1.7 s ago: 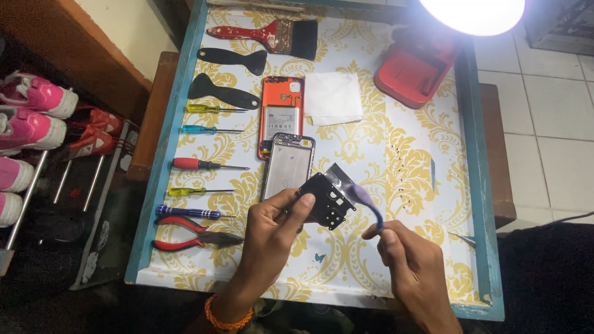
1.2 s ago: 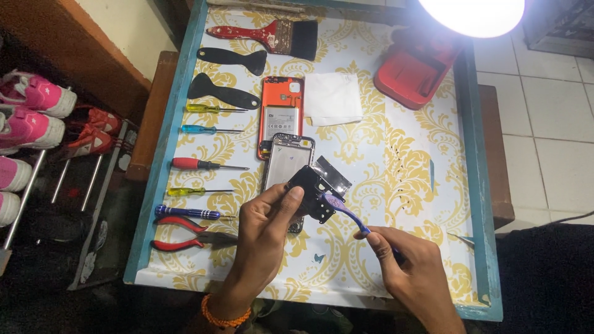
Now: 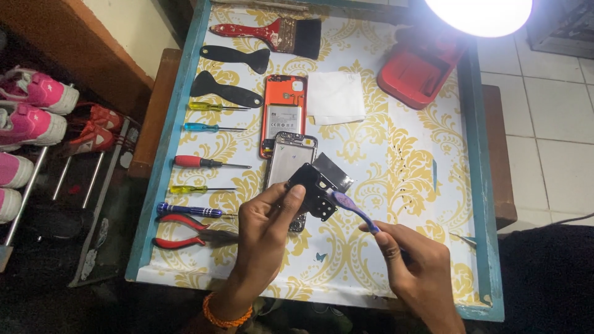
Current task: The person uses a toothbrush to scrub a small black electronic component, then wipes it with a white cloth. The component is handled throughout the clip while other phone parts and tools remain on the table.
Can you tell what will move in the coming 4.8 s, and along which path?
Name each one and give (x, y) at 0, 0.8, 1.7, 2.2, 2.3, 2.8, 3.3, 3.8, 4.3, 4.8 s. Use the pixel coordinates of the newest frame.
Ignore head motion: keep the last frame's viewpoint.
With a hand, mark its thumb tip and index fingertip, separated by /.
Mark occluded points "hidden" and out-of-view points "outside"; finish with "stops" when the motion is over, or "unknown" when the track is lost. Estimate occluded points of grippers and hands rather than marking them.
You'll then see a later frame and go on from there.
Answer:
black phone cover plate: (318, 189) (351, 227) (360, 208) (345, 197) (343, 196) (334, 188) (338, 192) (348, 202) (331, 185) (348, 202)
blue toothbrush: (371, 225) (394, 201) (431, 209) (362, 223) (359, 224) (365, 226) (364, 225) (362, 222) (365, 227) (361, 223)
left hand: (301, 189)/(289, 217) (337, 217)/(345, 218) (336, 215)/(338, 201) (323, 204)/(322, 189) (322, 203)/(325, 187) (311, 197)/(313, 185) (315, 201)/(314, 187) (330, 212)/(329, 199) (309, 198)/(309, 184) (328, 210)/(328, 198)
right hand: (378, 235)/(363, 232) (376, 229)/(369, 215) (408, 226)/(389, 229) (365, 237)/(367, 229) (363, 239)/(364, 231) (371, 240)/(372, 234) (371, 241)/(370, 235) (370, 237)/(369, 231) (372, 241)/(371, 235) (366, 237)/(368, 230)

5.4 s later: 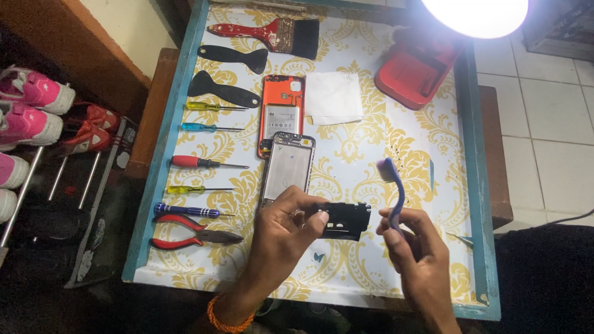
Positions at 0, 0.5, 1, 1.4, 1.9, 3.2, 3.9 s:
black phone cover plate: (343, 221) (353, 227) (336, 222) (329, 219) (327, 217) stops
blue toothbrush: (396, 212) (406, 218) (374, 221) (364, 221) (367, 223) (369, 228) (379, 232)
left hand: (325, 215)/(331, 208) (340, 223)/(338, 215) (330, 212)/(335, 201) (325, 207)/(333, 200) (321, 204)/(327, 200) (317, 203)/(321, 196) (319, 203)/(323, 197)
right hand: (388, 230)/(382, 216) (395, 230)/(379, 224) (376, 235)/(372, 210) (364, 235)/(361, 209) (369, 237)/(365, 214) (372, 243)/(365, 222) (382, 246)/(377, 226)

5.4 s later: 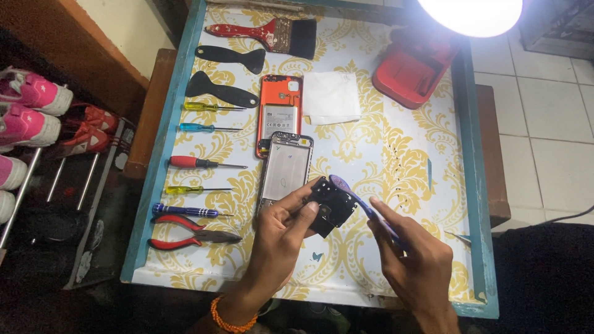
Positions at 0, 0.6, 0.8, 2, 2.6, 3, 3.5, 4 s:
blue toothbrush: (373, 214) (380, 211) (360, 220) (375, 214) (371, 221) (380, 221) (367, 220) (369, 217)
left hand: (317, 206)/(320, 177) (316, 202)/(321, 172) (313, 200)/(316, 169) (306, 198)/(311, 166) (305, 197)/(309, 166) (306, 198)/(310, 169) (310, 200)/(314, 171) (313, 203)/(320, 173)
right hand: (371, 226)/(374, 205) (380, 225)/(382, 207) (362, 234)/(361, 214) (377, 230)/(376, 211) (375, 235)/(372, 215) (382, 235)/(380, 215) (368, 235)/(366, 215) (370, 231)/(368, 210)

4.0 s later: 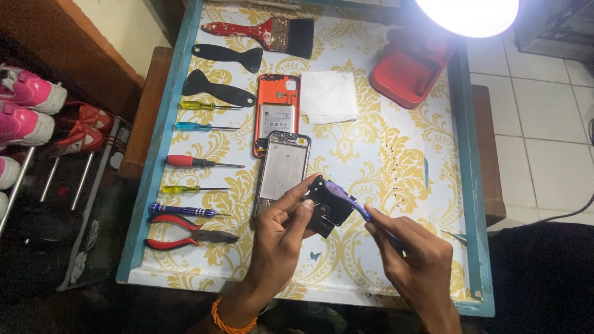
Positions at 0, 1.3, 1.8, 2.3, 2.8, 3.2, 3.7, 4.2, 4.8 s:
black phone cover plate: (329, 206) (330, 208) (328, 206) (323, 207) (313, 198) (316, 200) (309, 194) (314, 198) (315, 198)
blue toothbrush: (367, 216) (352, 221) (357, 221) (353, 232) (339, 245) (352, 229) (455, 185) (443, 188) (423, 203)
left hand: (310, 202)/(318, 173) (316, 206)/(322, 178) (309, 202)/(317, 174) (307, 195)/(314, 179) (293, 189)/(296, 182) (295, 191)/(298, 185) (289, 188)/(289, 183) (295, 192)/(294, 187) (295, 191)/(293, 188)
right hand: (367, 230)/(365, 210) (357, 235)/(358, 218) (363, 234)/(364, 219) (360, 243)/(358, 229) (348, 254)/(344, 242) (359, 240)/(357, 224) (467, 198)/(464, 187) (442, 197)/(450, 187) (400, 164)/(402, 158)

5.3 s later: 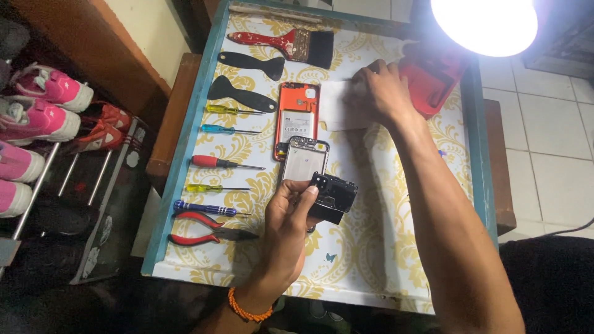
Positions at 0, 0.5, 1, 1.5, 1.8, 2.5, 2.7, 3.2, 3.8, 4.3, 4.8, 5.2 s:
black phone cover plate: (331, 197) (332, 197) (334, 211) (361, 244) (349, 236) (346, 216) (331, 223) (348, 227) (347, 227) (347, 227) (351, 223) (343, 209)
white tissue cloth: (347, 105) (385, 132) (397, 194) (401, 192) (379, 199) (441, 195) (353, 207) (359, 205) (361, 206) (363, 205) (387, 205) (389, 196)
left hand: (313, 190)/(312, 190) (314, 191)/(310, 192) (321, 195)/(312, 184) (365, 225)/(369, 229) (351, 211)/(346, 213) (347, 215)/(338, 184) (355, 214)/(349, 194) (355, 222)/(343, 188) (353, 224)/(349, 185) (351, 224)/(349, 185) (354, 222)/(348, 188) (343, 209)/(329, 179)
right hand: (352, 91)/(359, 78) (409, 145)/(410, 143) (417, 186)/(418, 162) (433, 189)/(416, 169) (397, 204)/(398, 195) (423, 202)/(436, 192) (363, 223)/(354, 208) (360, 216)/(365, 196) (356, 216)/(369, 211) (356, 215)/(367, 215) (387, 200)/(383, 215) (409, 193)/(398, 188)

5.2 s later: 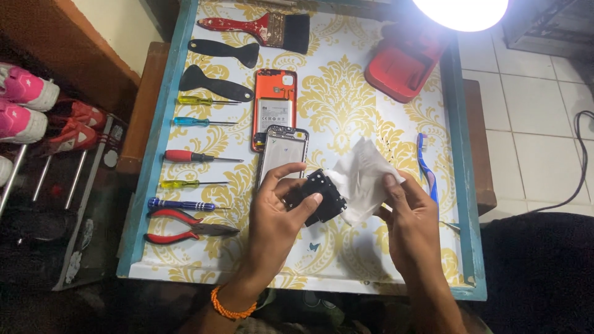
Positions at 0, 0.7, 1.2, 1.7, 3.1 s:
black phone cover plate: (320, 197) (337, 189) (323, 210) (326, 199) (323, 190)
white tissue cloth: (364, 180) (374, 187) (362, 207) (401, 195) (342, 210)
left hand: (320, 197)/(305, 167) (350, 215)/(348, 192) (342, 216)/(339, 209) (317, 194)/(311, 177) (310, 189)/(302, 184)
right hand: (387, 177)/(376, 172) (395, 177)/(384, 166) (355, 216)/(359, 201) (394, 184)/(399, 181) (338, 218)/(328, 199)

